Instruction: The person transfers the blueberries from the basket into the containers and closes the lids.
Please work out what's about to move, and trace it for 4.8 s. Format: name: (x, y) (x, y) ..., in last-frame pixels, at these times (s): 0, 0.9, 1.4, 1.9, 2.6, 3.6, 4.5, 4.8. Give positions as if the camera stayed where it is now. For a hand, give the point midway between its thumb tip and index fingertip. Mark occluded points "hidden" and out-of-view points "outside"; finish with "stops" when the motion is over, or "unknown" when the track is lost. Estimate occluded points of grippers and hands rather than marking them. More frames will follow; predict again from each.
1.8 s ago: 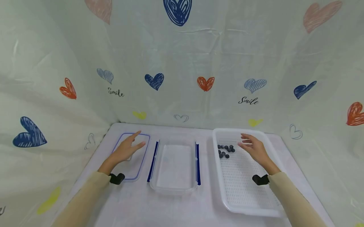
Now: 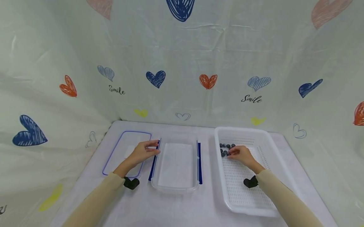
blueberry: (229, 154) (230, 152) (231, 149) (231, 143) (224, 133) (202, 132) (186, 138) (165, 174)
right hand: (227, 157) (229, 154) (231, 150) (231, 144) (224, 135) (201, 132) (184, 139) (182, 140)

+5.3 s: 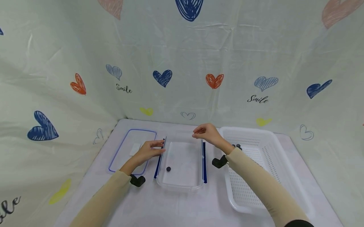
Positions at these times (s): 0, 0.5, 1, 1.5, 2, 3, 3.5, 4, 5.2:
right hand: (192, 135) (202, 131) (217, 129) (229, 134) (233, 141) (232, 152) stops

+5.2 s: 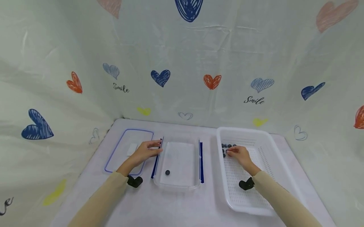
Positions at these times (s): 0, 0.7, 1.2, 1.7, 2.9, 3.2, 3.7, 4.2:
blueberry: (227, 151) (232, 146) (233, 138) (230, 133) (203, 132) (197, 134) (182, 149) (182, 149)
right hand: (227, 153) (233, 147) (234, 140) (231, 134) (202, 133) (196, 135) (195, 134) (205, 131)

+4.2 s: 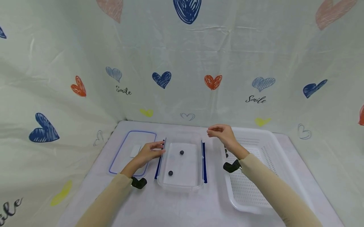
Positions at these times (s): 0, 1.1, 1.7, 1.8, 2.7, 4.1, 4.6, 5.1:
blueberry: (227, 155) (227, 155) (227, 155) (227, 155) (227, 154) (235, 145) (235, 137) (227, 135)
right hand: (207, 131) (229, 138) (230, 149) (229, 151) (227, 157) (235, 146) (236, 139) (228, 136)

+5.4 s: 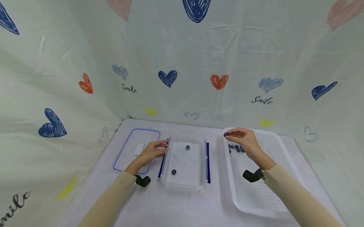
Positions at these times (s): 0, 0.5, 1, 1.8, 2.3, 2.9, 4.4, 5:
blueberry: (226, 135) (211, 137) (201, 143) (188, 159) stops
right hand: (226, 136) (211, 139) (201, 144) (213, 137) (225, 134) (231, 139) (230, 151) (229, 152)

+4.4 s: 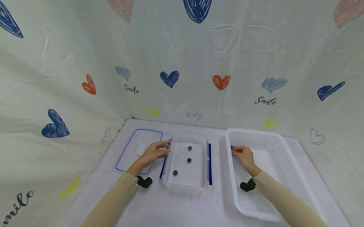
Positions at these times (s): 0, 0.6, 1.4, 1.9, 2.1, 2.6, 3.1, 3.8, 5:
blueberry: (233, 151) (233, 151) (233, 151) (234, 147) (235, 145) (236, 142) (232, 141) (220, 141) (200, 153)
right hand: (232, 152) (231, 154) (232, 153) (235, 148) (236, 146) (236, 143) (232, 141) (219, 142) (199, 154)

